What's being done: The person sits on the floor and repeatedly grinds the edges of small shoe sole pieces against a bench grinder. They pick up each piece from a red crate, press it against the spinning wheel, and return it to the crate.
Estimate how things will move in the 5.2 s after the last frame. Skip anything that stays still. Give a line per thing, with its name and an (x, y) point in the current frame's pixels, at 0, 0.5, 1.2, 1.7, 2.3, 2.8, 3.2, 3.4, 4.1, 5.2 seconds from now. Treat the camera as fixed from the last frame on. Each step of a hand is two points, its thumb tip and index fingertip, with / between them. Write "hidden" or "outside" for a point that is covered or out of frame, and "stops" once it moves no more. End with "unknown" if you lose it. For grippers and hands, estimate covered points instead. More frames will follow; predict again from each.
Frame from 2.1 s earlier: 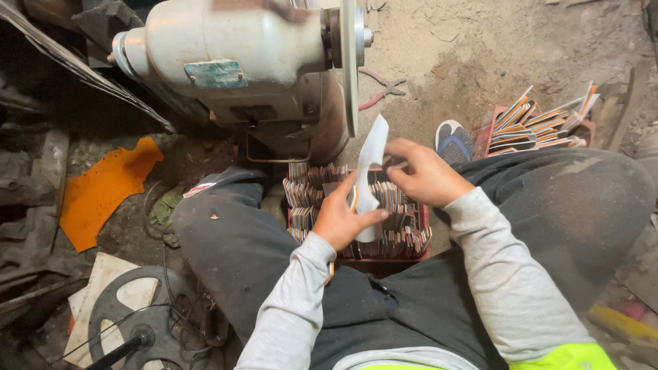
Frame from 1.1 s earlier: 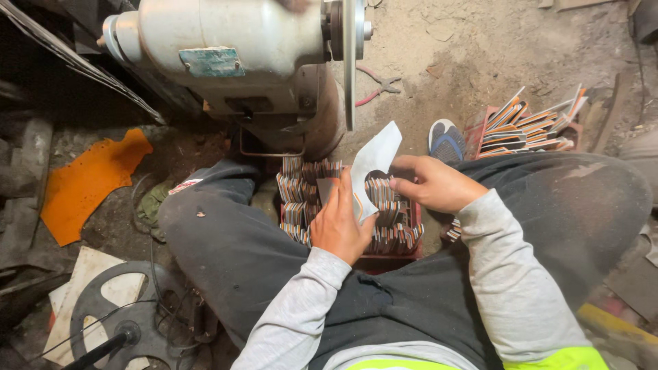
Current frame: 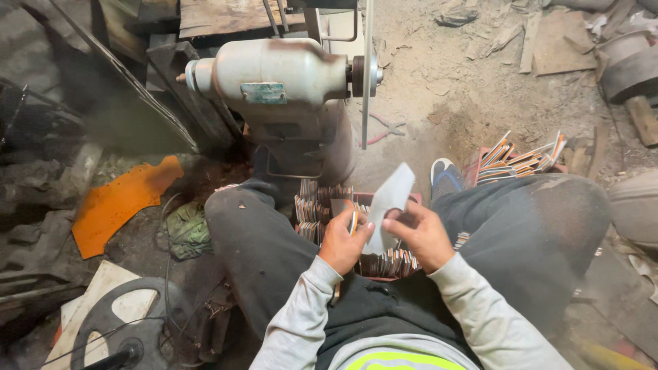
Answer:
white-grey curved sole piece: (386, 203) (392, 233) (407, 165) (381, 133) (387, 176) (423, 220) (378, 257) (412, 234) (346, 284) (353, 265)
small stack of orange and grey sole pieces: (347, 247) (317, 248) (389, 202) (359, 217) (361, 232) (374, 247) (322, 305) (330, 300) (342, 286) (351, 269)
left hand: (372, 227)/(365, 225) (379, 242)/(391, 226) (405, 206)/(393, 186) (383, 162)/(384, 164) (390, 214)/(381, 199) (396, 255)/(386, 220) (348, 270)/(366, 248) (287, 234)/(324, 234) (290, 232)/(332, 246) (322, 238)/(333, 226)
right hand: (385, 222)/(388, 211) (411, 239)/(403, 216) (410, 174)/(416, 168) (394, 146)/(385, 120) (414, 193)/(389, 173) (430, 225)/(422, 201) (423, 262)/(407, 236) (411, 263)/(408, 250) (345, 301)/(345, 275) (364, 311)/(344, 277)

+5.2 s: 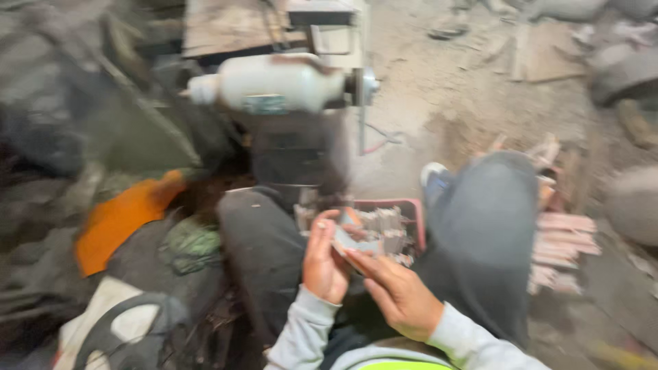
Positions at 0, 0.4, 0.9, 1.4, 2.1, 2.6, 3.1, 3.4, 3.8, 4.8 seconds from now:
white-grey curved sole piece: (355, 245) (353, 231) (439, 218) (407, 231) (417, 271) (407, 271) (400, 281) (401, 287) (404, 297) (563, 206)
small stack of orange and grey sole pieces: (353, 249) (349, 232) (448, 224) (410, 234) (425, 253) (415, 255) (406, 265) (404, 273) (406, 284) (565, 203)
left hand: (325, 224)/(334, 214) (359, 232)/(355, 218) (417, 273)/(403, 239) (378, 277)/(373, 252) (397, 261)/(410, 259) (388, 248)/(403, 259) (387, 256)/(402, 270) (386, 256)/(400, 274) (392, 272)/(400, 285) (383, 214)/(390, 212)
right hand: (367, 284)/(346, 251) (372, 261)/(372, 235) (457, 226)/(471, 191) (436, 246)/(436, 205) (436, 286)/(446, 225) (435, 292)/(439, 234) (425, 307)/(420, 249) (428, 317)/(415, 255) (426, 332)/(419, 275) (598, 235)/(596, 224)

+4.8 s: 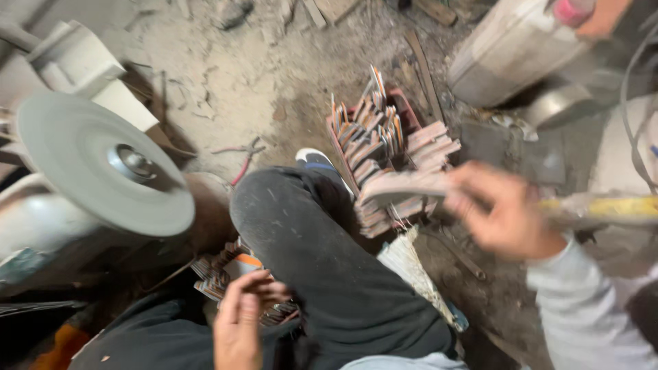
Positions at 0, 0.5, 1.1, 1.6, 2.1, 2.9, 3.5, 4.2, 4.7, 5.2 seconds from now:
white-grey curved sole piece: (406, 186) (441, 112) hidden hidden hidden hidden hidden hidden hidden hidden
small stack of orange and grey sole pieces: (406, 181) (441, 110) hidden hidden hidden hidden hidden hidden hidden hidden
grey curved sole piece: (242, 267) (242, 267) (242, 267) (242, 267) (258, 276) (235, 227) (217, 216) (244, 220) (227, 206) (212, 204)
left hand: (253, 295)/(266, 276) (282, 287)/(287, 281) (280, 285)/(276, 278) (213, 279)/(210, 279) (205, 284)/(205, 284) (261, 263)/(254, 250) (240, 246)/(239, 231) (256, 259)/(235, 241) (249, 243)/(241, 227) (232, 235)/(233, 220)
right hand: (446, 202)/(442, 189) (458, 115)/(456, 108) (418, 130)/(415, 117) (258, 223)/(257, 215) (262, 287)/(263, 280) (227, 246)/(220, 212) (222, 218)/(199, 201) (235, 209)/(235, 206) (220, 203)/(214, 193) (217, 207)/(202, 193)

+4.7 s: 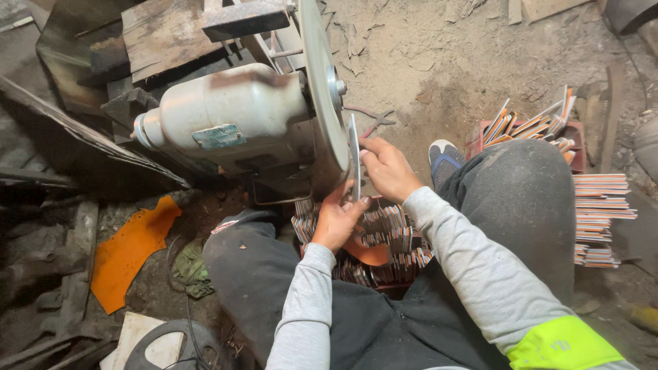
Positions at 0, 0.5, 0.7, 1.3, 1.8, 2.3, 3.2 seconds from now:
grey curved sole piece: (356, 157) (345, 150) (346, 155) (362, 174) (346, 152) (365, 174) (370, 213)
left hand: (369, 201)/(358, 183) (362, 187)/(361, 174) (361, 189)/(362, 179) (370, 218)/(355, 193) (359, 188)/(362, 184) (372, 221)/(359, 199) (408, 250)/(392, 231)
right hand: (365, 153)/(358, 140) (360, 155)/(348, 136) (360, 159)/(346, 139) (379, 174)/(366, 161) (361, 159)/(347, 136) (386, 179)/(368, 163) (385, 221)/(371, 197)

